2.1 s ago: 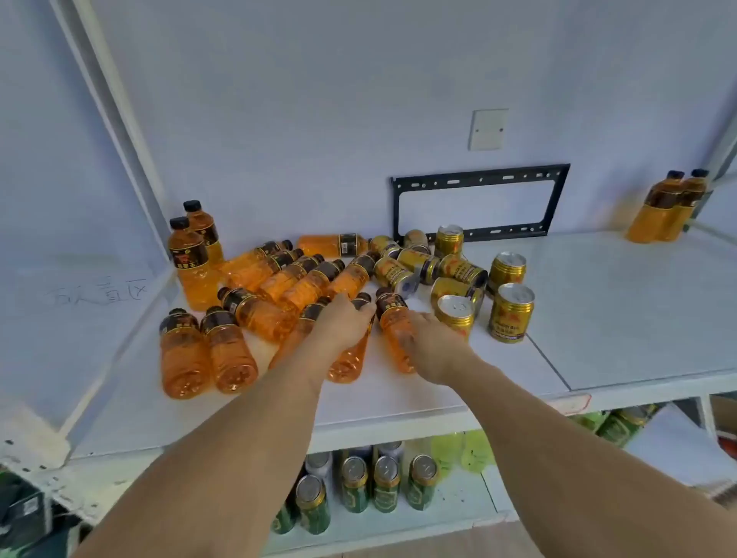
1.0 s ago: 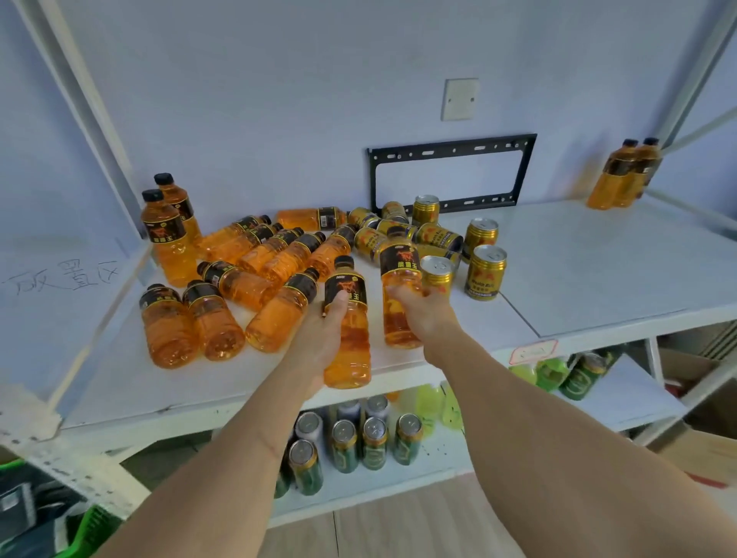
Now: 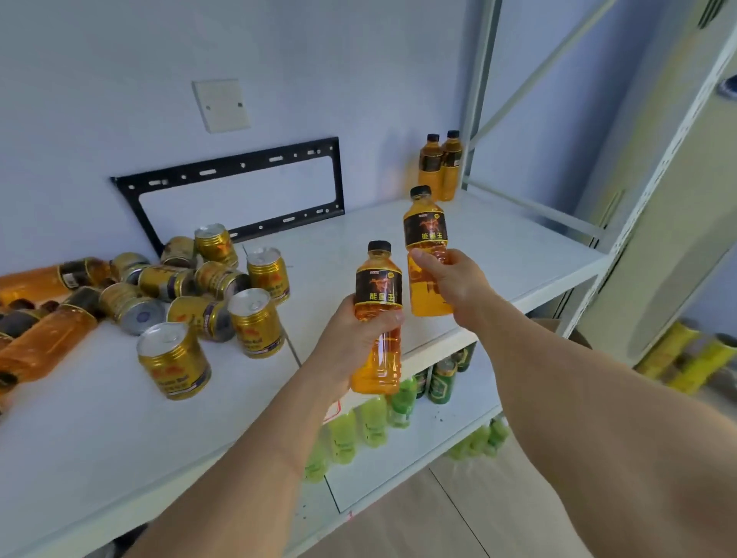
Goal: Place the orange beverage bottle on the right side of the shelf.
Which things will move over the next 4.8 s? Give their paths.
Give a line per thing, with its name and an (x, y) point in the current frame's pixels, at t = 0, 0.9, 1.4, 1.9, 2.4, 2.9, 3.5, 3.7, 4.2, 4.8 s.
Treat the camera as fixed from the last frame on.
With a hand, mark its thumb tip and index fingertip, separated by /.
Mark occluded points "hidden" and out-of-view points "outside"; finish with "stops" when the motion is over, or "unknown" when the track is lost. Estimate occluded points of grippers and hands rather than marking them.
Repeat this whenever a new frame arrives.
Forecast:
orange drink bottle with black cap: (378, 320) (401, 208) (388, 201) (382, 190) stops
orange drink bottle with black cap: (427, 252) (412, 182) (401, 176) stops
left hand: (404, 313)/(385, 298) (416, 194)/(396, 196) (401, 193)/(383, 190) (402, 188)/(375, 181) (392, 189)/(369, 178) (387, 202)/(371, 198) (358, 310)/(352, 317) (298, 343)/(288, 357) outside outside
right hand: (411, 248)/(424, 254) (406, 184)/(408, 182) (396, 183)/(399, 175) (416, 216)/(416, 215) (415, 217)/(416, 223) (422, 224)/(420, 227) (400, 283)/(390, 285) (344, 318)/(340, 319) (48, 432)/(72, 422) outside

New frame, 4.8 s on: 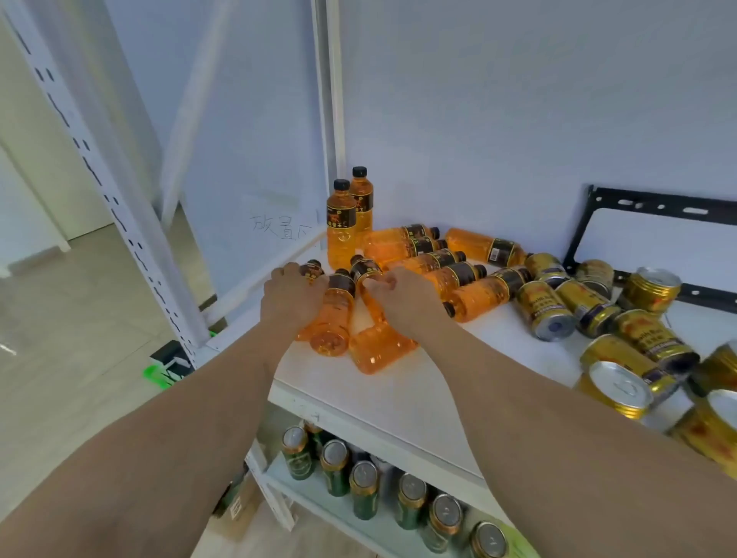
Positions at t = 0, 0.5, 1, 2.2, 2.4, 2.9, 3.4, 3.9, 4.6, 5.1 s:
orange drink bottle with black cap: (302, 288) (289, 305) (275, 310) outside outside outside outside outside outside outside
orange drink bottle with black cap: (333, 313) (339, 316) (346, 284) outside outside outside outside outside outside outside
left hand: (325, 273)/(297, 267) (311, 293)/(290, 285) (299, 300)/(296, 301) outside outside outside outside outside outside outside
right hand: (368, 275)/(381, 281) (331, 288)/(338, 285) (342, 243)/(365, 272) outside outside outside outside outside outside outside

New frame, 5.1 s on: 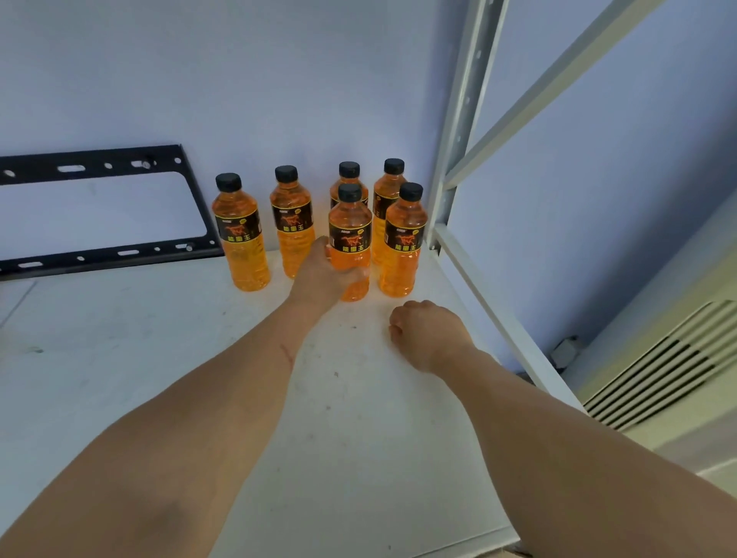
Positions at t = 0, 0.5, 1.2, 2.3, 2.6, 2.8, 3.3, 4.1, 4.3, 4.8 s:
left hand: (367, 264)/(331, 237) (243, 392)/(238, 383) outside outside outside outside outside unknown
right hand: (392, 317)/(396, 323) (320, 376)/(321, 370) outside outside outside outside outside unknown

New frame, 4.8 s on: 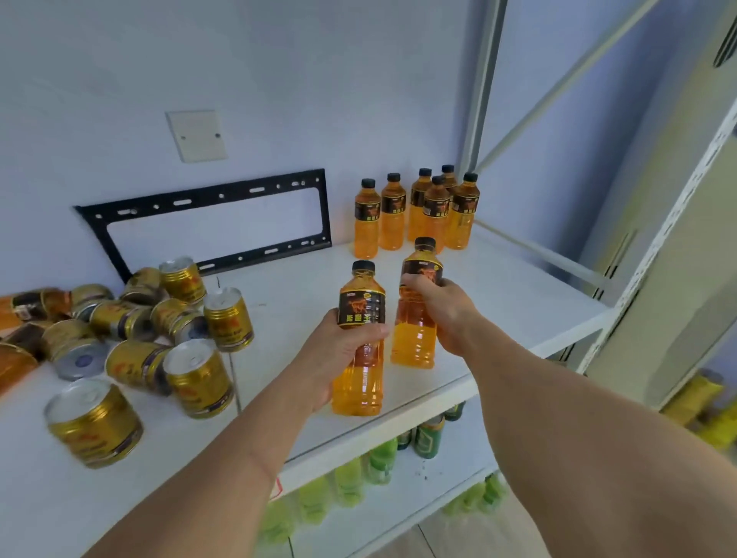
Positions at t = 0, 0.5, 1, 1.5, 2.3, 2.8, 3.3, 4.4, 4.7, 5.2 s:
orange drink bottle with black cap: (359, 339) (402, 263) (397, 249) (390, 243) (381, 230) stops
orange drink bottle with black cap: (417, 304) (423, 237) (415, 222) (410, 221) stops
orange drink bottle with black cap: (14, 359) (14, 359) (14, 359) (14, 359) (14, 359) (14, 359) (14, 359) (14, 359) outside (12, 373)
left hand: (392, 330)/(371, 313) (417, 254)/(390, 251) (408, 244)/(386, 237) (404, 241)/(373, 232) (397, 235)/(366, 217) (382, 280)/(371, 278) (318, 420)/(304, 428) outside outside outside
right hand: (403, 279)/(413, 285) (405, 228)/(410, 221) (403, 225)/(406, 209) (403, 233)/(409, 218) (424, 267)/(426, 273) (422, 277)/(418, 280) (373, 384)/(366, 381) outside outside/(14, 358) outside

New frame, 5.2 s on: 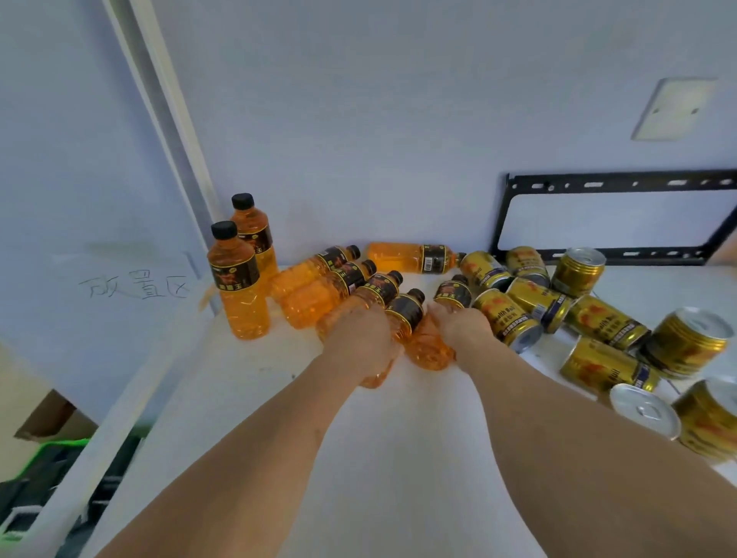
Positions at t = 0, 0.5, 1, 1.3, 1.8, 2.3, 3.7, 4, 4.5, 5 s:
orange drink bottle with black cap: (388, 336) (378, 384) (374, 473) outside outside outside outside outside outside outside
orange drink bottle with black cap: (439, 323) (442, 354) (485, 412) outside outside outside outside outside outside outside
left hand: (400, 339)/(378, 316) (406, 387)/(359, 359) (407, 529)/(380, 488) outside outside outside outside outside outside outside
right hand: (430, 305)/(435, 316) (426, 325)/(451, 350) (482, 391)/(487, 407) outside/(686, 533) outside outside outside outside outside outside

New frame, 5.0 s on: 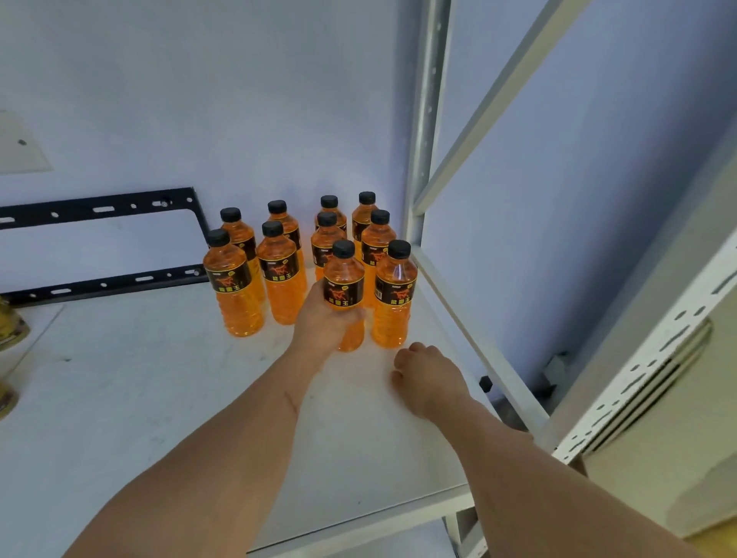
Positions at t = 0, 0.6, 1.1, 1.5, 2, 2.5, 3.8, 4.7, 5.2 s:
orange drink bottle with black cap: outside outside outside outside outside outside outside (9, 472) (161, 380)
orange drink bottle with black cap: outside outside outside outside outside outside outside (109, 439) (254, 335)
left hand: (368, 307)/(338, 278) (253, 428)/(242, 421) outside outside outside outside outside outside (146, 397)/(142, 370)
right hand: (395, 363)/(399, 362) (328, 417)/(326, 404) outside outside outside outside outside (51, 398)/(150, 382) (218, 317)/(267, 297)

